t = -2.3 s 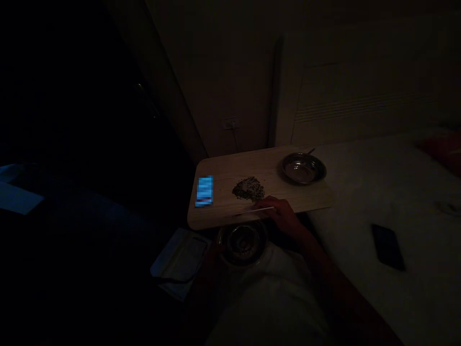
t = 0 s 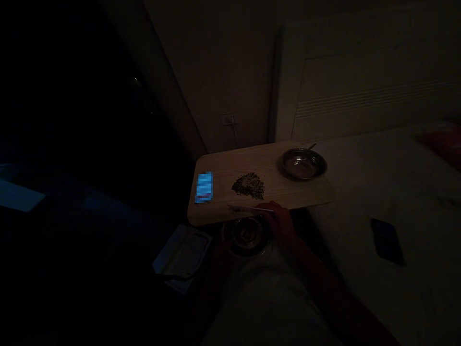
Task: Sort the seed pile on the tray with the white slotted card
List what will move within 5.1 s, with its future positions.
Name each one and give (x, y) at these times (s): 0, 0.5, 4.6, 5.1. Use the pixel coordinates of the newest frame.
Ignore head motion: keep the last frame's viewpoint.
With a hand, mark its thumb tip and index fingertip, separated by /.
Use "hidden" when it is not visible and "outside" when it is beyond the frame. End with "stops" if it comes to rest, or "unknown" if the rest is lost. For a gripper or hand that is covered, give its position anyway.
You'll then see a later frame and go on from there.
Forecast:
white slotted card: (251, 210) (253, 211) (249, 224) (251, 222)
right hand: (261, 211)/(255, 209) (261, 212)/(255, 211) (265, 223)/(253, 221) (265, 221)/(255, 220)

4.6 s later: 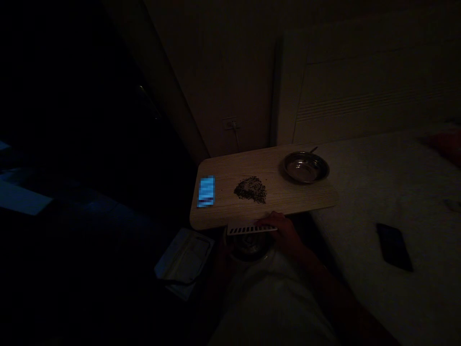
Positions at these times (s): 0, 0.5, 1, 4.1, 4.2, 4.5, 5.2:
white slotted card: (251, 229) (253, 227) (256, 220) (270, 194) (270, 194) (267, 193) (267, 197)
left hand: (229, 236)/(232, 229) (230, 235)/(233, 228) (236, 242)/(233, 225) (242, 243)/(237, 225) stops
right hand: (268, 227)/(255, 225) (268, 226)/(257, 224) (266, 218)/(258, 218) (281, 199)/(277, 195) (281, 197)/(277, 194) (277, 197)/(272, 194) (278, 199)/(272, 196)

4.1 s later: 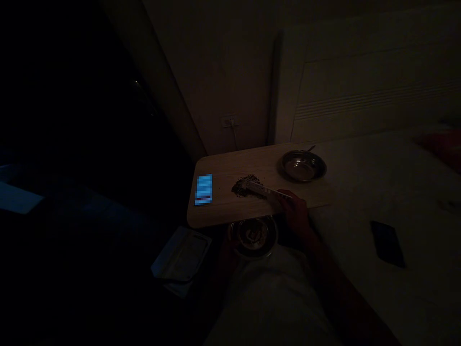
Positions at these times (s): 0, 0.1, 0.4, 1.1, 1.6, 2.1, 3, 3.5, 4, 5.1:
white slotted card: (268, 192) (269, 192) (265, 191) (265, 195) (266, 196) (269, 198) (267, 200) (267, 200) (270, 201) (273, 202)
right hand: (279, 197)/(275, 193) (279, 195)/(275, 192) (275, 195)/(270, 192) (276, 197)/(270, 194) (278, 199)/(274, 196) (279, 201)/(276, 197) (278, 203)/(274, 200) (276, 204)/(272, 200) (280, 205)/(276, 201) (282, 206)/(279, 202)

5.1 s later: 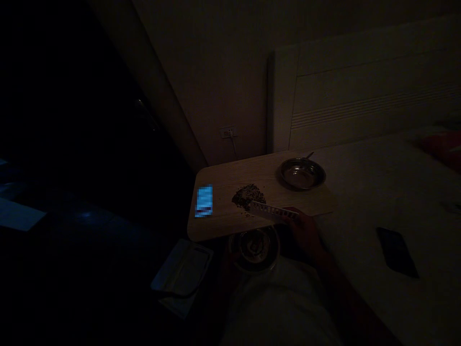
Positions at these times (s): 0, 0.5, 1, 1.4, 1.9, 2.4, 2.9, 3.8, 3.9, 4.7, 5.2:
white slotted card: (274, 212) (275, 214) (277, 213) (275, 214) (267, 210) (263, 212) (273, 208) (258, 209) (257, 208) (258, 223) (270, 213)
right hand: (283, 216)/(279, 212) (285, 216)/(282, 213) (287, 216)/(283, 214) (285, 216)/(282, 213) (276, 213)/(272, 210) (273, 213)/(270, 212) (279, 211)/(279, 208) (267, 214)/(263, 210) (266, 214)/(262, 210) (269, 223)/(262, 222) (281, 216)/(277, 213)

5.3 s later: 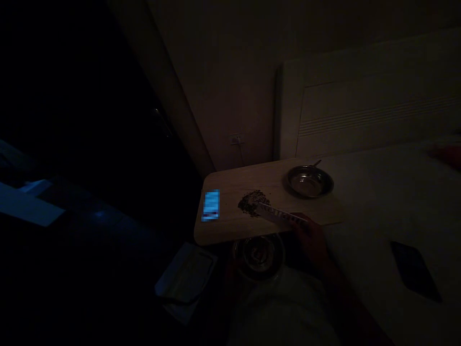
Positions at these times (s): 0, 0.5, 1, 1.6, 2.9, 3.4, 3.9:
white slotted card: (281, 217) (278, 215) (280, 213) (281, 204) (262, 214) (259, 218) (268, 227)
right hand: (290, 221)/(286, 217) (288, 220)/(292, 216) (289, 219)/(292, 221) (291, 211)/(294, 202) (274, 219)/(268, 213) (269, 222)/(263, 217) (280, 224)/(276, 222)

